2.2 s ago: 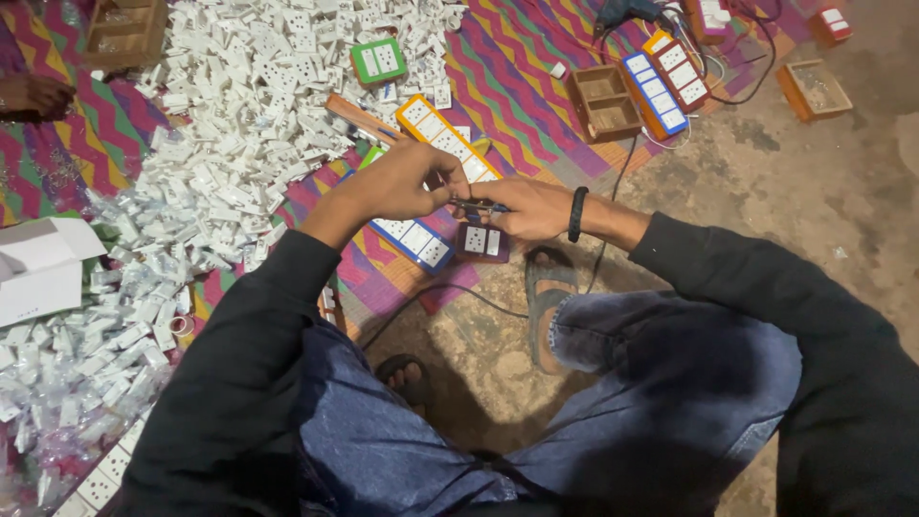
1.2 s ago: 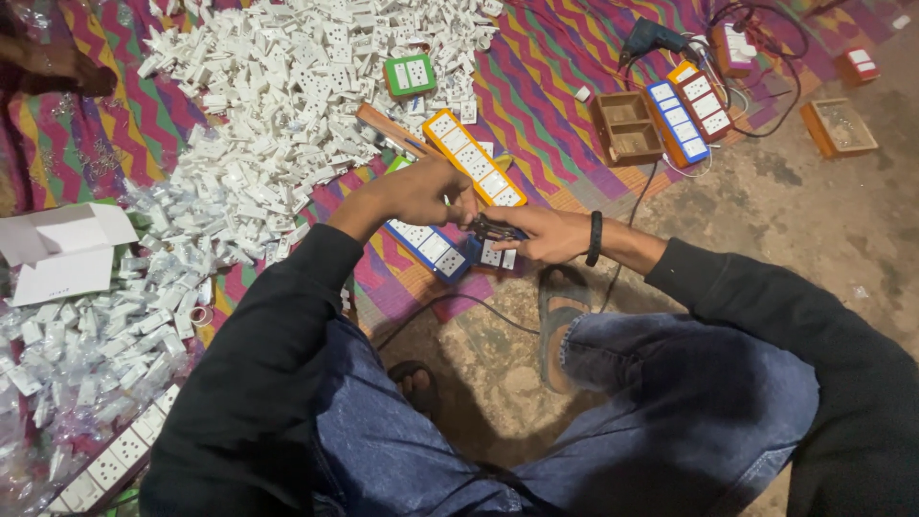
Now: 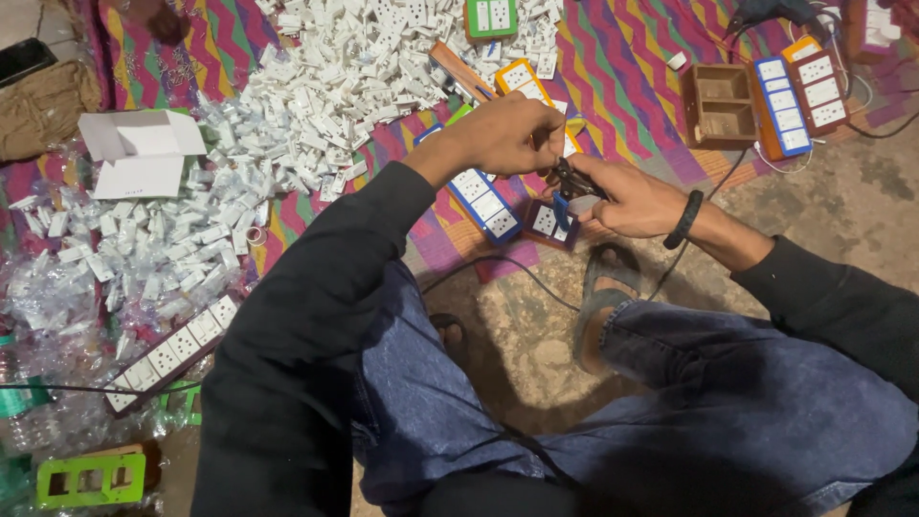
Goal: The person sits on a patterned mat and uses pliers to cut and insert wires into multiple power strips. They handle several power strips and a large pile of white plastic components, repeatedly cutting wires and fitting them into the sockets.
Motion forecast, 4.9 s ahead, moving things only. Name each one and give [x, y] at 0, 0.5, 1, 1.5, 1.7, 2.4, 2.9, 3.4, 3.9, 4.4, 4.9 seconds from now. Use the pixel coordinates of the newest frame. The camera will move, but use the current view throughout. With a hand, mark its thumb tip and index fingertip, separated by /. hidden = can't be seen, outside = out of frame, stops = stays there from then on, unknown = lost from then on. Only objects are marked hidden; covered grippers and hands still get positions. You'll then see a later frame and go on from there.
left hand: [551, 156]/[544, 153] [548, 159]/[544, 158] [546, 167]/[544, 165] [549, 166]/[547, 160] [549, 169]/[544, 161] [547, 174]/[556, 146] [618, 189]/[595, 186] [648, 221]/[630, 211] [687, 203]/[667, 190] [682, 181]/[663, 171] [661, 137]/[609, 148]
right hand: [603, 209]/[560, 174] [595, 218]/[563, 183] [587, 208]/[557, 168] [591, 193]/[572, 165] [577, 192]/[580, 173] [575, 201]/[569, 184] [542, 238]/[543, 228] [581, 210]/[586, 203] [594, 216]/[593, 209] [593, 215]/[587, 207] [605, 196]/[584, 174]

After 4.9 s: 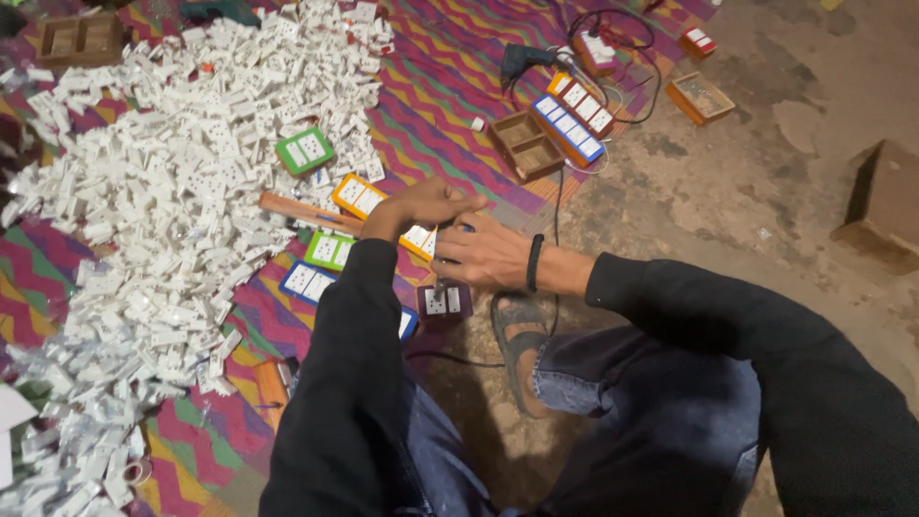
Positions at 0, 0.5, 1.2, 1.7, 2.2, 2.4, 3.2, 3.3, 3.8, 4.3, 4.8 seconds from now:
long blue power strip: [333, 296] [333, 296] [343, 304] [378, 324] [373, 330] [379, 337] [344, 390] [347, 389] [333, 409] stops
short orange power strip: [274, 388] [274, 388] [274, 388] [303, 394] [245, 446] [268, 460] [239, 467] stops
left hand: [481, 201]/[448, 224] [424, 239]/[392, 250] [301, 484]/[306, 470] [330, 421]/[278, 414] [302, 460]/[248, 434] [283, 481]/[267, 471] [316, 460]/[286, 433] [322, 463]/[287, 430] [325, 477]/[279, 440] [319, 469]/[281, 442] [327, 491]/[279, 442]
right hand: [459, 272]/[433, 262] [436, 312]/[406, 314] [378, 349]/[371, 304] [436, 299]/[396, 284] [416, 303]/[370, 292] [421, 309]/[381, 297] [387, 353]/[364, 338] [391, 357]/[373, 339] [371, 371]/[345, 355] [385, 319]/[390, 311] [432, 288]/[428, 279]

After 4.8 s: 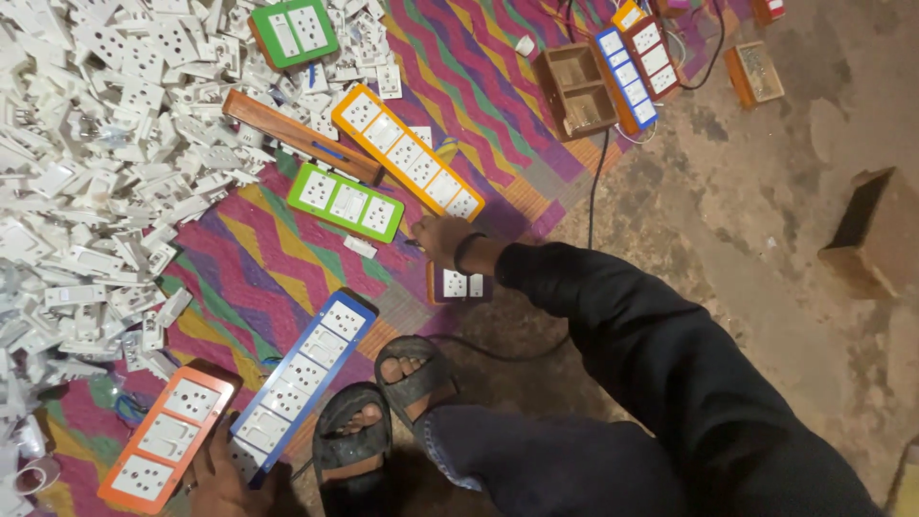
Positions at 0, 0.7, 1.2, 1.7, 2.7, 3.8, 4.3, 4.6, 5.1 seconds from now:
blue-handled pliers: [415, 241] [370, 319] [323, 400] [345, 414] [355, 441] [374, 426] [373, 432] [368, 440] [365, 438]
long blue power strip: [299, 385] [334, 341] [335, 337] [335, 337] [335, 337] [347, 339] [357, 350] stops
left hand: [281, 471]/[223, 418] [318, 426]/[271, 377] [336, 424]/[322, 389] [358, 427]/[362, 411] [364, 445]/[371, 437] [342, 440]/[275, 416] [361, 439]/[288, 416] [360, 442]/[291, 421] [356, 437]/[283, 416]
right hand: [425, 246]/[420, 234] [382, 281]/[365, 277] [314, 394]/[307, 379] [336, 403]/[337, 386] [346, 410]/[352, 400] [381, 398]/[388, 391] [386, 418]/[387, 407] [376, 424]/[377, 407] [373, 421]/[378, 412]

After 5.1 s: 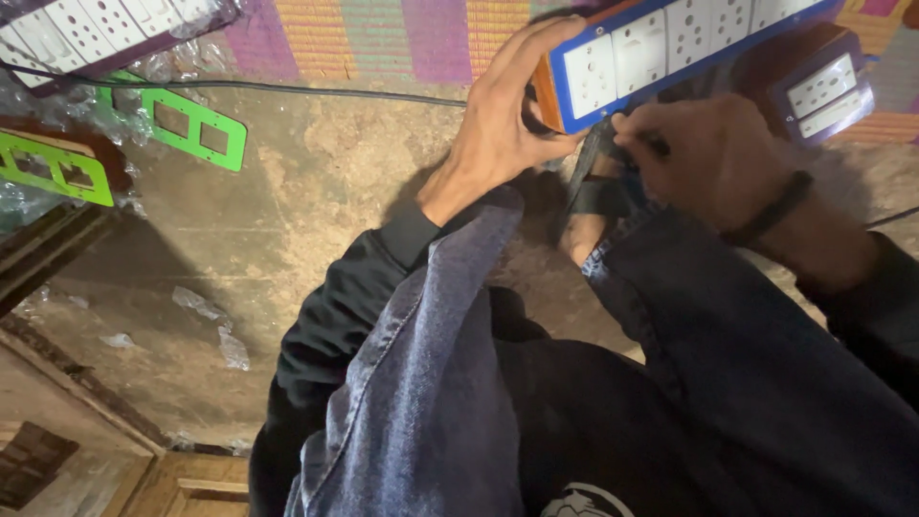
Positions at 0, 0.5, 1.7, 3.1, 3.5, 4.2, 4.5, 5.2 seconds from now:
long blue power strip: [696, 36] [705, 21] [683, 23] outside outside outside outside outside
left hand: [587, 132]/[577, 23] [579, 129]/[565, 36] [565, 122]/[553, 29] [503, 22]/outside [453, 173]/[487, 91] [475, 486]/[498, 459] outside outside/[346, 458]
right hand: [621, 137]/[626, 131] [608, 152]/[606, 133] [598, 160]/[602, 126] [686, 87]/[699, 46] outside [711, 6]/outside [700, 15]/outside [710, 1]/outside

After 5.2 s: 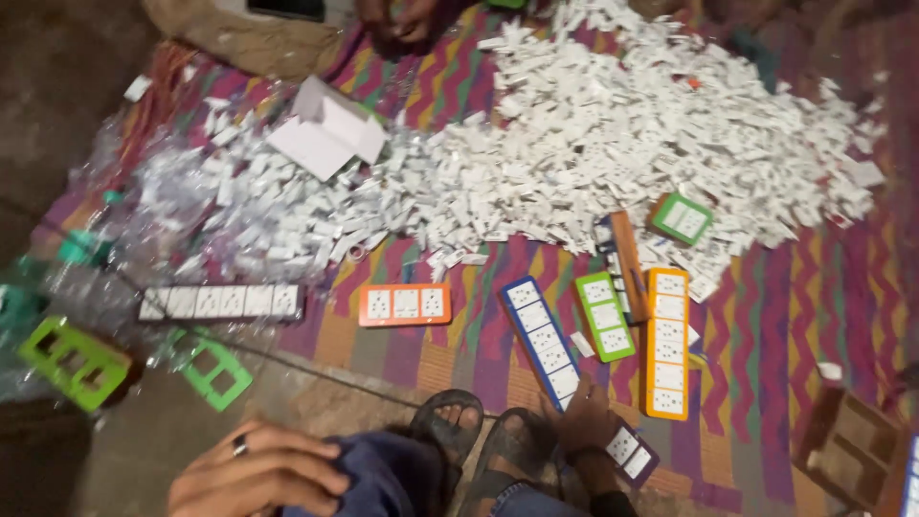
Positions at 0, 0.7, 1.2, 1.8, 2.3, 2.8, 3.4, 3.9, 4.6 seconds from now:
left hand: [315, 514]/[322, 496] [309, 506]/[314, 495] [328, 479]/[327, 481] [316, 501]/[308, 514] outside [266, 512]/outside [271, 465]/[267, 501] [278, 463]/[273, 490] [265, 472]/[274, 492]
right hand: [543, 397]/[585, 375] [542, 397]/[585, 373] [537, 395]/[581, 367] [549, 384]/[603, 325] [564, 399]/[657, 291] [554, 407]/[587, 346] [501, 421]/[507, 370] [541, 387]/[580, 349] [539, 397]/[575, 363]

